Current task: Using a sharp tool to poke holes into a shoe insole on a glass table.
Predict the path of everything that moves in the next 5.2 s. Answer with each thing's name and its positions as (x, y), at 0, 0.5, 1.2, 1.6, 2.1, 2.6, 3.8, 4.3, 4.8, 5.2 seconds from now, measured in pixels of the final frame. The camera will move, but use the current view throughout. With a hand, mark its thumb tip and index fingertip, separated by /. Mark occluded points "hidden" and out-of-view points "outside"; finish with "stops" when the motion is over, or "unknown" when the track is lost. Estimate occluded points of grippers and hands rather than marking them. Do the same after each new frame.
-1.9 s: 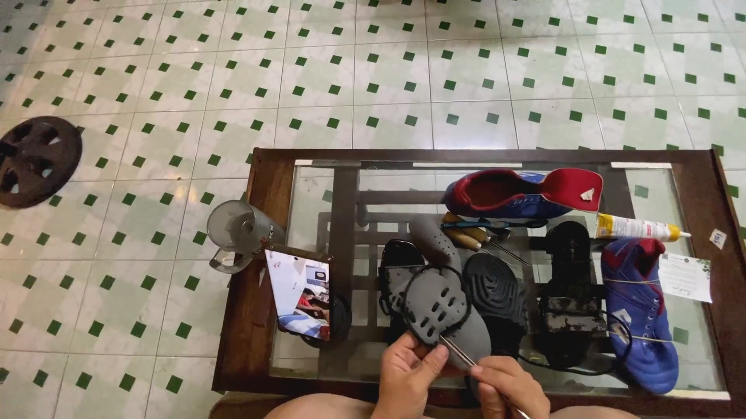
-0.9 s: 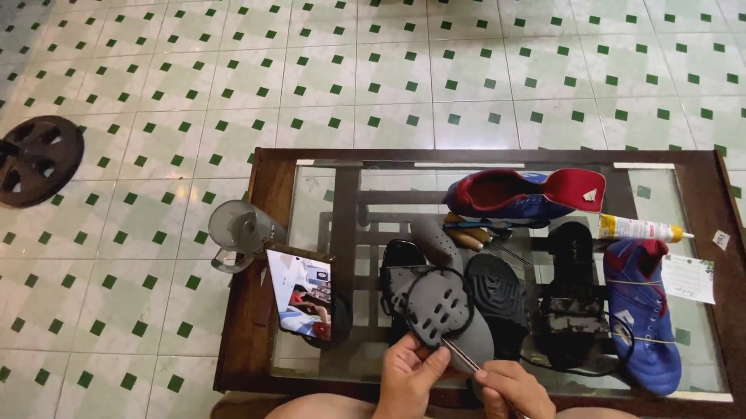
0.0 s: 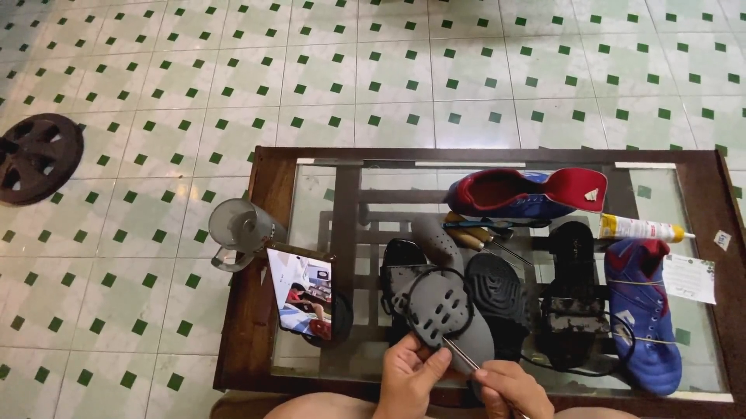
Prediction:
gray perforated insole with black trim: (445, 317) (445, 316) (444, 315) (444, 314) (442, 316) (444, 315) (441, 318) (441, 317) (441, 317) (420, 308)
right hand: (487, 385)/(476, 368) (495, 381)/(481, 373) (494, 380)/(478, 372) (492, 377)/(478, 368) (484, 378)/(471, 369) (492, 381)/(479, 370) (487, 392)/(475, 376) (492, 392)/(480, 376) (484, 388)/(473, 377) (516, 408)/(498, 378)

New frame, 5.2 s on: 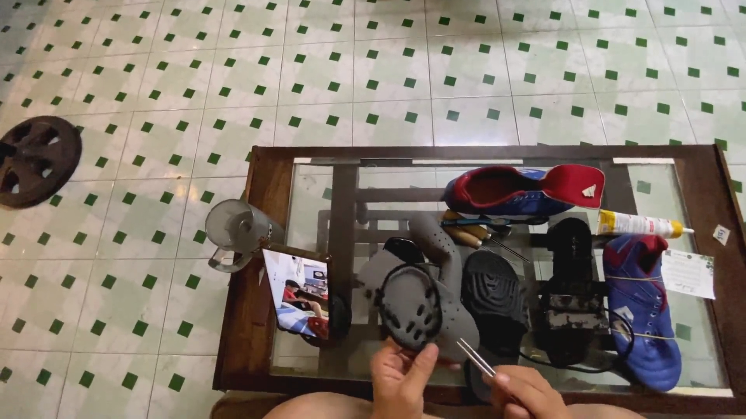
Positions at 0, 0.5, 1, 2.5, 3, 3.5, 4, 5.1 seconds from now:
gray perforated insole with black trim: (417, 306) (434, 314) stops
right hand: (514, 403)/(495, 374) (491, 387)/(474, 370) (491, 382)/(471, 370) (493, 384)/(477, 374) (488, 380)/(471, 372) (495, 385)/(480, 375) (490, 383)/(473, 373) (489, 384)/(473, 374)

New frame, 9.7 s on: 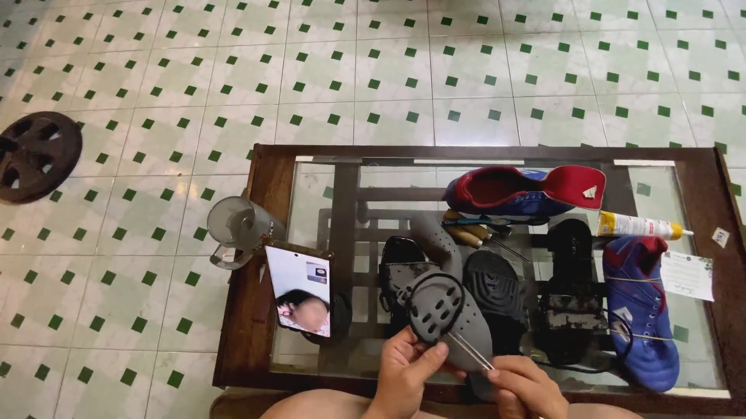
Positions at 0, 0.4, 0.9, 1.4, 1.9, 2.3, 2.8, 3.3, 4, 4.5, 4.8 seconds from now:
left hand: (444, 342)/(449, 330) (446, 343)/(450, 334) (447, 344)/(450, 332) (447, 345)/(450, 336) (445, 344)/(447, 338) (444, 343)/(448, 337) (445, 342)/(445, 337) (447, 345)/(448, 342) (448, 343)/(450, 338) (450, 348)/(452, 345) (445, 341)/(442, 346)

